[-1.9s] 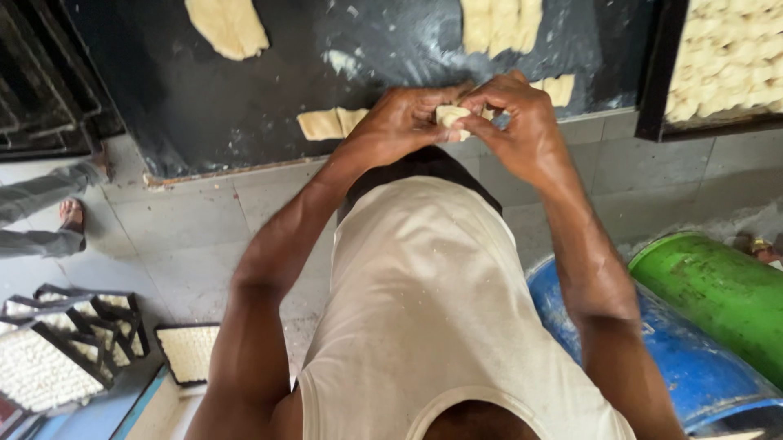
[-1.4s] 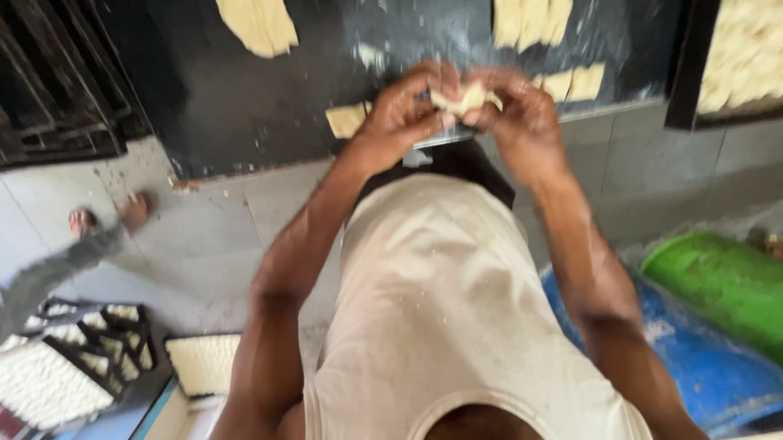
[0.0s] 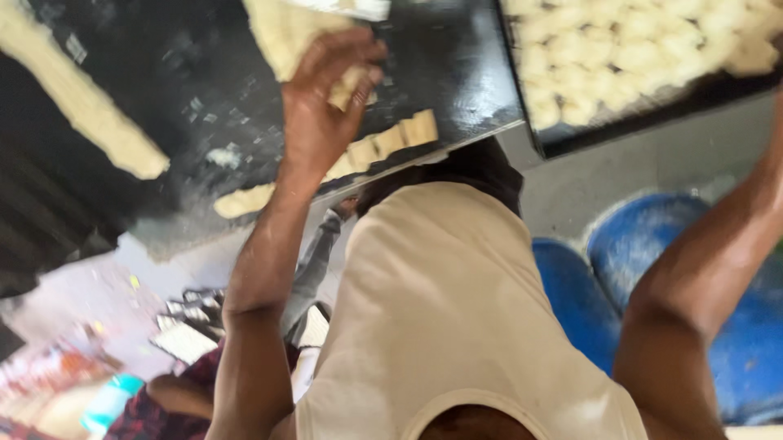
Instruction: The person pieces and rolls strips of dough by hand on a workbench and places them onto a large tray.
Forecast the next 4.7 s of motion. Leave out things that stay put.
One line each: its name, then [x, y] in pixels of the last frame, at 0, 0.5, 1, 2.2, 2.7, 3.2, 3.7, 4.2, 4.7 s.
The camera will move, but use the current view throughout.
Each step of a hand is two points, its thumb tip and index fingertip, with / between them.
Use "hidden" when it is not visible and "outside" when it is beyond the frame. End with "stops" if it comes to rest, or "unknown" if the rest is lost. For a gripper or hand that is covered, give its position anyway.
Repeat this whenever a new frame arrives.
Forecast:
small dough piece: [420, 127] [330, 131] hidden [406, 135] hidden hidden hidden hidden hidden
small dough piece: hidden hidden hidden hidden [391, 173] [336, 157] [163, 236] [221, 230] [238, 217]
left hand: [375, 80]/[378, 60] [263, 136]/[264, 129] unknown

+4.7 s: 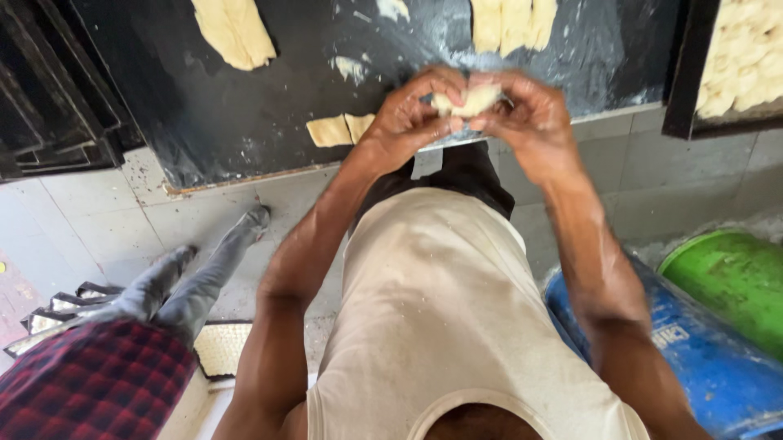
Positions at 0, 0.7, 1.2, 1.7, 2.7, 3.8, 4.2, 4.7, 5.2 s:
small dough piece: [467, 100] [610, 39] hidden hidden hidden hidden hidden hidden hidden
small dough piece: hidden hidden [647, 20] [468, 101] [417, 120] [524, 58] [652, 27] hidden hidden
left hand: [458, 121]/[469, 98] [580, 46]/[597, 32] outside [464, 116]/[484, 102] [409, 112]/[417, 88] [511, 73]/[514, 51] [624, 27]/[636, 9] outside [383, 118]/[371, 86]
right hand: [475, 114]/[483, 83] [599, 81]/[619, 41] outside outside [454, 94]/[446, 76] [568, 135]/[562, 115] [641, 50]/[655, 31] unknown

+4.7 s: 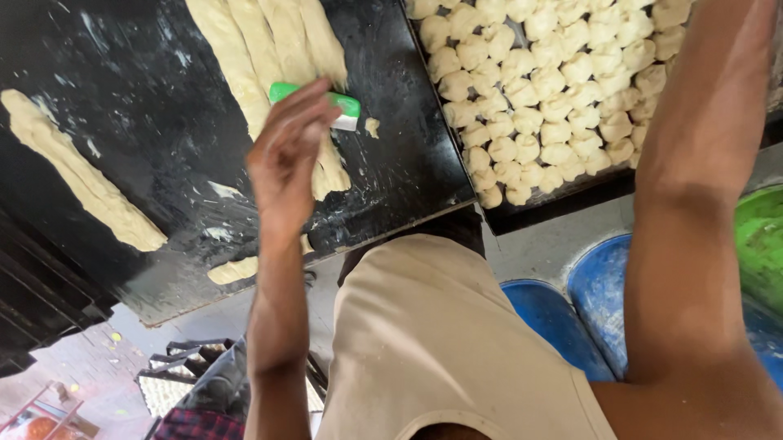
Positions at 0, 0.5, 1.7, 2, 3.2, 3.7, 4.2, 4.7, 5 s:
small dough piece: hidden [302, 223] [294, 260] [284, 260] [461, 115] hidden hidden hidden hidden
small dough piece: hidden hidden [270, 203] [270, 203] [270, 203] [270, 203] [270, 203] [259, 188] [251, 176]
small dough piece: hidden hidden [251, 260] [251, 260] [251, 260] [254, 247] [257, 233] [227, 256] [177, 258]
left hand: [318, 126]/[325, 104] [271, 258]/[247, 244] [290, 267]/[286, 240] [284, 269]/[291, 242] [431, 138]/[455, 113] [241, 196]/[243, 178] [245, 252]/[227, 240] [210, 279]/[185, 273] [162, 291]/[154, 272]

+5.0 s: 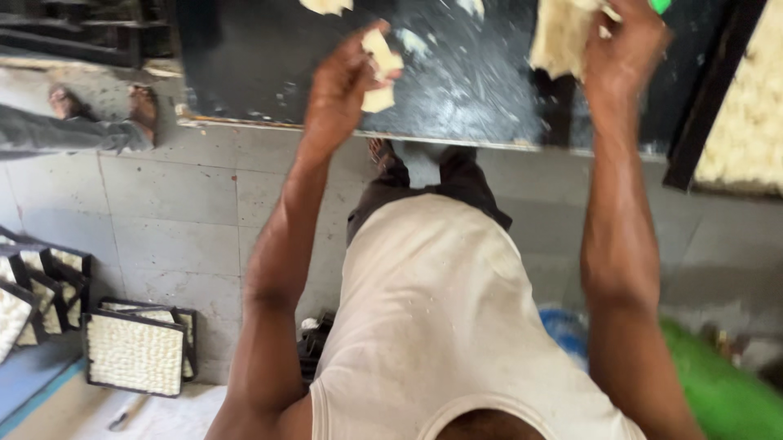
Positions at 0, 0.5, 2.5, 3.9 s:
small dough piece: [382, 53] [472, 118] hidden hidden
small dough piece: [378, 98] [378, 98] [369, 78] [556, 148]
left hand: [379, 67]/[384, 41] [465, 132]/[483, 108] [407, 67]/[409, 54] [555, 160]/[580, 149]
right hand: [593, 16]/outside [478, 111]/[484, 86] outside [580, 169]/[603, 156]

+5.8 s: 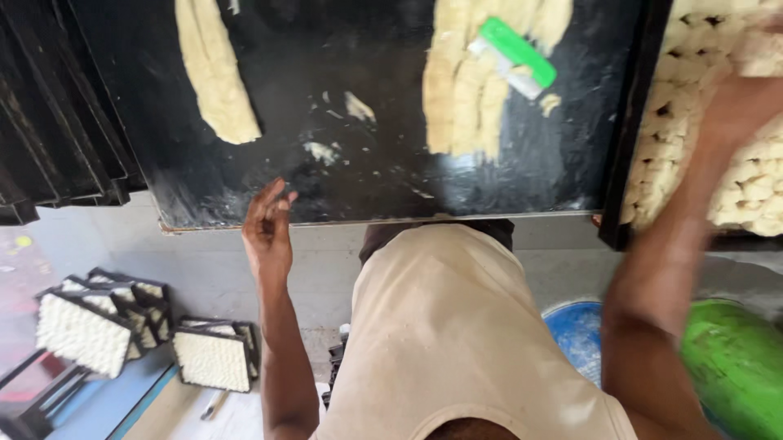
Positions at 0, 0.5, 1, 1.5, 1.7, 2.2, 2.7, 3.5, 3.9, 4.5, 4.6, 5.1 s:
green and white dough scraper: [514, 56] [514, 56] [514, 56] [514, 56] [514, 56] hidden hidden hidden hidden [195, 160] [211, 155] [305, 137]
long dough strip: hidden hidden [398, 49] [350, 187] [349, 199] [411, 176] [477, 171] [385, 192] [315, 200] [344, 183] [350, 188] [350, 180]
left hand: [280, 205]/[277, 186] [145, 264]/[142, 250] [284, 206]/[223, 153] [226, 252]/[194, 217] [295, 258]/[265, 225] [404, 238]/[394, 201] [361, 242]/[349, 218] [217, 268]/[185, 230] [167, 270]/[133, 238] [175, 255]/[137, 225] [173, 250]/[141, 227] [126, 250]/[107, 224]

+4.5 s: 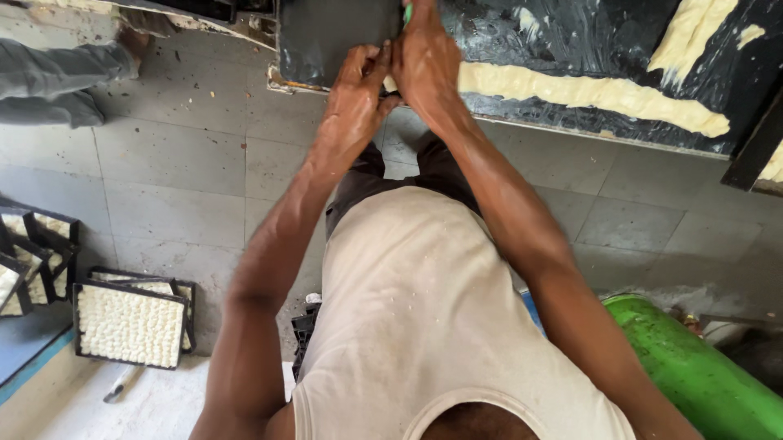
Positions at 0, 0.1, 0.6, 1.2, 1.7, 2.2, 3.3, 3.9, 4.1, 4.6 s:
green and white dough scraper: [407, 15] [432, 13] [535, 25] [611, 38] [720, 60] outside [686, 1] outside stops
small dough piece: hidden hidden [377, 52] [431, 97] [527, 96] [605, 78] [539, 75] [518, 58] [571, 53] [660, 63]
left hand: [399, 110]/[389, 53] [398, 103]/[391, 58] [382, 76]/[380, 33] [439, 100]/[432, 77] [530, 107]/[531, 84] [607, 81]/[605, 64] [547, 79]/[541, 67] [531, 56]/[528, 36] [572, 58]/[573, 40] [640, 87]/[657, 26]
right hand: [413, 29]/outside [418, 20]/outside [508, 39]/outside [612, 45]/[648, 9] [709, 60]/[744, 31] outside [690, 12]/outside outside [767, 97]/[779, 82] [656, 64]/[681, 31]

